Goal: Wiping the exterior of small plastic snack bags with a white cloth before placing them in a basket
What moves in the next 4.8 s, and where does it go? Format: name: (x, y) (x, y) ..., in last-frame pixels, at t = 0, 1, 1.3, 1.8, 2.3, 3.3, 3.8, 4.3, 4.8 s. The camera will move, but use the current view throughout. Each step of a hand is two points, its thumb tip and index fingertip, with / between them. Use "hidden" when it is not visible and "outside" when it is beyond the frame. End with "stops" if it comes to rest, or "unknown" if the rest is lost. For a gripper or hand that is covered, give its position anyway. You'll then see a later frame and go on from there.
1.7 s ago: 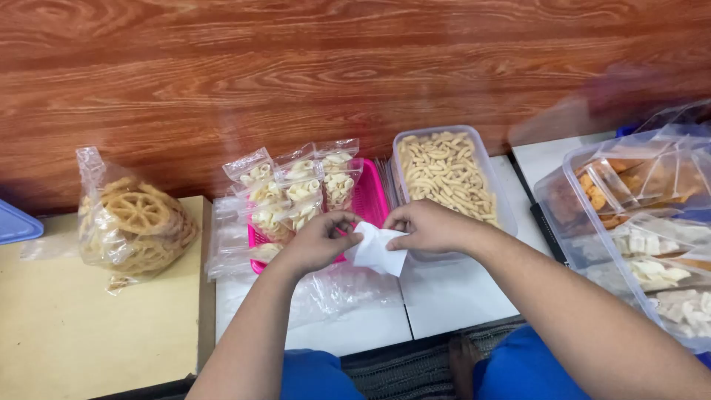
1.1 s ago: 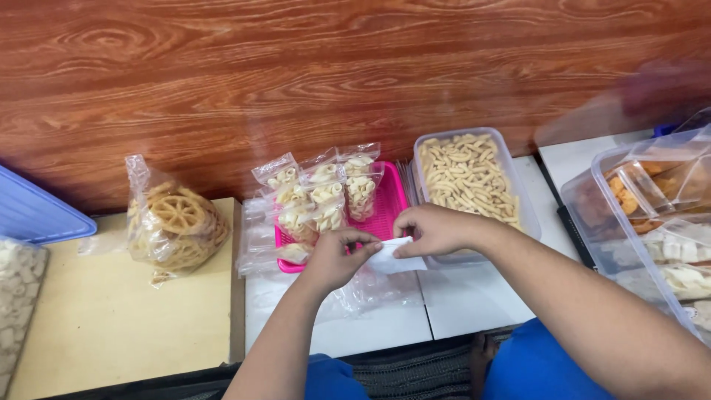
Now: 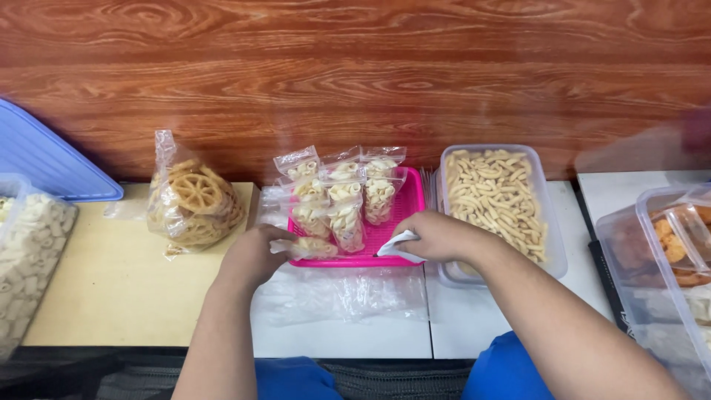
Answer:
white cloth: (400, 247) (390, 211) (409, 199) (390, 193) (390, 204) (398, 213) (404, 206) (400, 209) (395, 222)
small clear bag of pale tube snacks: (311, 248) (378, 247) (396, 257) (390, 239) (396, 260) (403, 249) (406, 243) (401, 241) (384, 226)
left hand: (288, 257)/(297, 240) (362, 218)/(363, 209) (383, 208)/(385, 203) (365, 188)/(372, 162) (364, 193)/(377, 176) (371, 195)/(386, 181) (378, 194)/(389, 174) (368, 187)/(393, 168) (352, 196)/(371, 174)
right hand: (399, 249)/(390, 248) (384, 227)/(375, 217) (387, 206)/(379, 194) (392, 226)/(388, 184) (385, 248)/(376, 204) (378, 258)/(396, 206) (381, 264)/(399, 203) (385, 256)/(397, 196) (382, 265)/(392, 209)

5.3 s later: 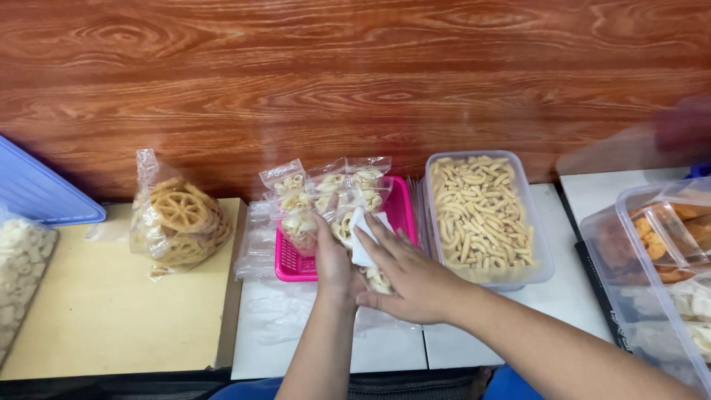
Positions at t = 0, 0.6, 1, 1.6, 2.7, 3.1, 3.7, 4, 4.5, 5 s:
white cloth: (366, 236) (374, 201) (374, 210) (398, 208) (401, 211) (396, 212) (384, 202) (367, 230) stops
small clear bag of pale tube snacks: (362, 256) (370, 264) (363, 264) (357, 261) (388, 240) (387, 234) (390, 266) (375, 267) stops
left hand: (311, 204)/(350, 194) (355, 192)/(371, 200) (362, 190)/(370, 204) (358, 202)/(378, 224) (401, 257)/(372, 179) (410, 250)/(366, 176) (385, 206)/(408, 202) (350, 197)/(383, 181) (357, 196)/(397, 193) (360, 198)/(399, 192)
right hand: (357, 307)/(353, 233) (351, 262)/(363, 199) (363, 259)/(366, 203) (385, 228)/(385, 219) (384, 227)/(388, 223) (396, 212)/(380, 213) (383, 246)/(382, 197) (358, 284)/(362, 217) (358, 281)/(368, 216) (351, 281)/(364, 212)

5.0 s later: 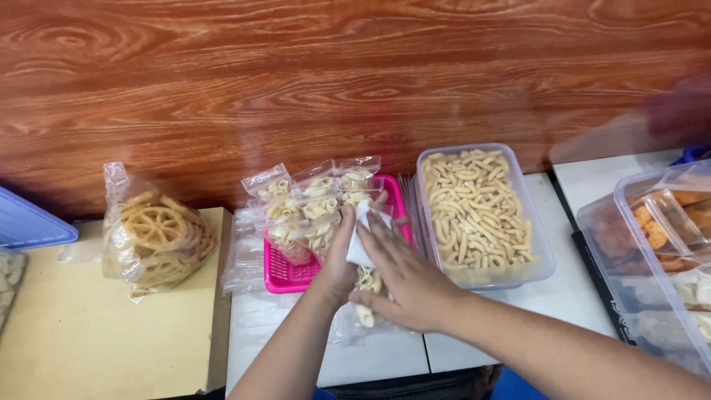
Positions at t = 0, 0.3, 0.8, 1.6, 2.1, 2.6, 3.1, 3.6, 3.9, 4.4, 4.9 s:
white cloth: (362, 234) (352, 262) (348, 254) (359, 253) (358, 251) (364, 233) (381, 208) (384, 204) (397, 228) (410, 202) (423, 218)
small clear bag of pale tube snacks: (368, 278) (336, 233) (323, 230) (345, 230) (353, 238) (370, 278) (372, 273) (370, 277) (366, 283) (383, 262) (376, 260)
left hand: (351, 204)/(392, 194) (301, 188)/(336, 171) (273, 193)/(305, 174) (306, 195)/(329, 165) (318, 196)/(353, 172) (341, 199)/(389, 187) (343, 203)/(374, 205) (364, 214)/(394, 207) (364, 227)/(408, 254) (403, 251)/(407, 230) (396, 245)/(403, 236)
right hand: (346, 295)/(357, 218) (341, 342)/(346, 256) (350, 295)/(340, 248) (344, 323)/(359, 242) (345, 321)/(357, 240) (355, 292)/(352, 228) (364, 267)/(377, 206) (377, 246)/(376, 200) (380, 258)/(375, 239) (401, 220)/(398, 209) (398, 206)/(416, 229)

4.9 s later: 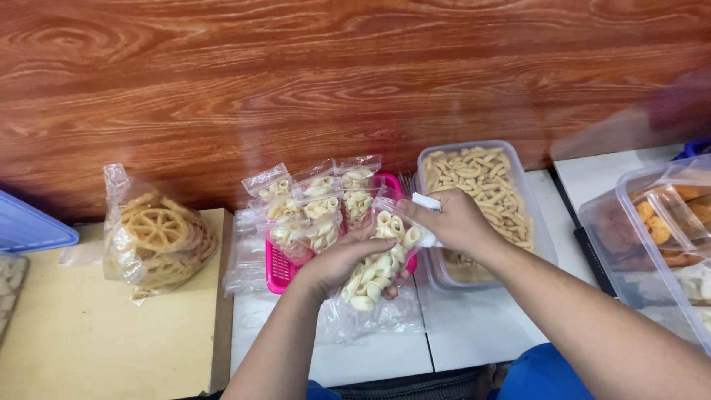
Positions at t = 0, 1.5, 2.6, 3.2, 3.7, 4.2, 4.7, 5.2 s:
white cloth: (424, 218) (390, 206) (424, 205) (429, 212) (435, 207) (429, 176) (373, 226) (367, 226)
small clear bag of pale tube snacks: (379, 261) (374, 238) (396, 229) (401, 236) (385, 234) (382, 247) (364, 243) (364, 241)
left hand: (399, 245)/(405, 236) (341, 199)/(370, 206) (419, 263)/(399, 201) (417, 263)/(402, 210) (401, 234)/(394, 213) (376, 220)/(374, 209) (323, 197)/(381, 197) (318, 188)/(352, 200)
right hand: (399, 206)/(419, 229) (368, 259)/(388, 201) (412, 209)/(412, 202) (410, 202)/(413, 203) (410, 198)/(418, 204) (431, 183)/(425, 168) (356, 288)/(355, 223) (387, 253)/(357, 232)

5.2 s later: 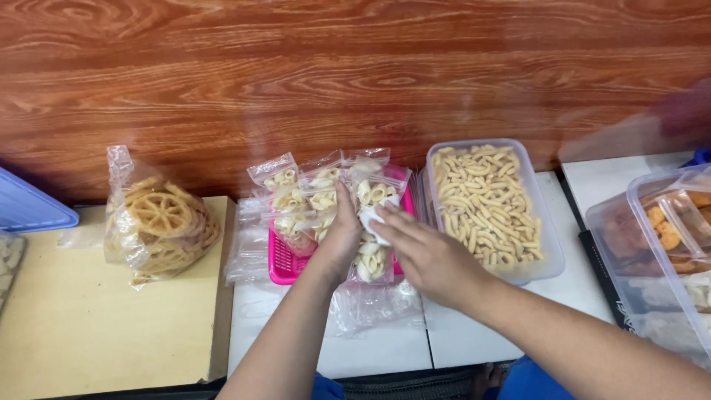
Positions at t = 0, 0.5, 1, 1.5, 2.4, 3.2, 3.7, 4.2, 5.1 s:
white cloth: (378, 220) (406, 191) (380, 219) (382, 230) (461, 221) (415, 223) (411, 209) (381, 215) (393, 208)
small clear bag of pale tube snacks: (373, 234) (387, 232) (378, 227) (372, 216) (373, 220) (387, 228) (393, 237) (379, 233) (398, 253)
left hand: (331, 179)/(362, 193) (363, 176)/(379, 190) (335, 184)/(360, 182) (334, 183)/(390, 190) (334, 166)/(377, 174) (361, 172)/(389, 186) (358, 184)/(404, 197) (333, 188)/(378, 198) (391, 198)/(397, 196)
right hand: (397, 248)/(367, 226) (413, 219)/(394, 194) (369, 272)/(366, 207) (369, 293)/(368, 220) (450, 222)/(446, 200) (398, 224)/(400, 188) (391, 220)/(437, 180) (380, 242)/(359, 219) (404, 226)/(384, 188)

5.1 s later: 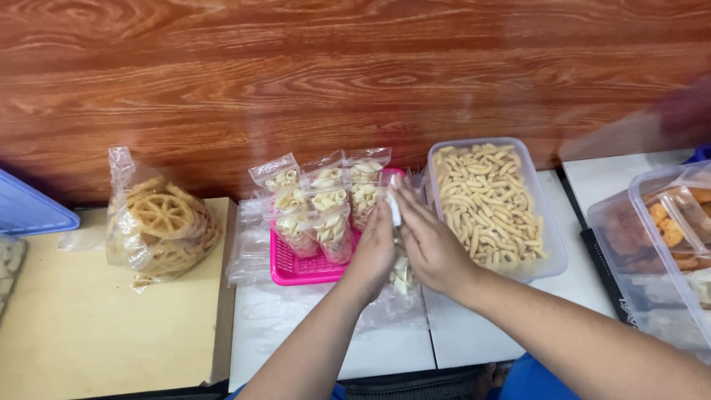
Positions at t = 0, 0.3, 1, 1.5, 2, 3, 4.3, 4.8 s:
white cloth: (394, 207) (404, 193) (369, 229) (358, 222) (352, 224) (386, 199) (371, 237) (379, 213)
small clear bag of pale tube snacks: (400, 251) (402, 248) (375, 225) (367, 230) (362, 231) (393, 244) (375, 226) (385, 237)
left hand: (392, 196)/(398, 195) (379, 198)/(396, 198) (351, 176)/(372, 192) (338, 177)/(368, 183) (335, 178)/(368, 189) (367, 185)/(394, 192) (341, 187)/(359, 200) (350, 186)/(386, 195)
right hand: (406, 225)/(385, 186) (411, 209)/(397, 176) (386, 247)/(358, 213) (370, 242)/(348, 208) (361, 242)/(343, 210) (397, 217)/(379, 183) (393, 254)/(359, 226) (400, 234)/(368, 202)

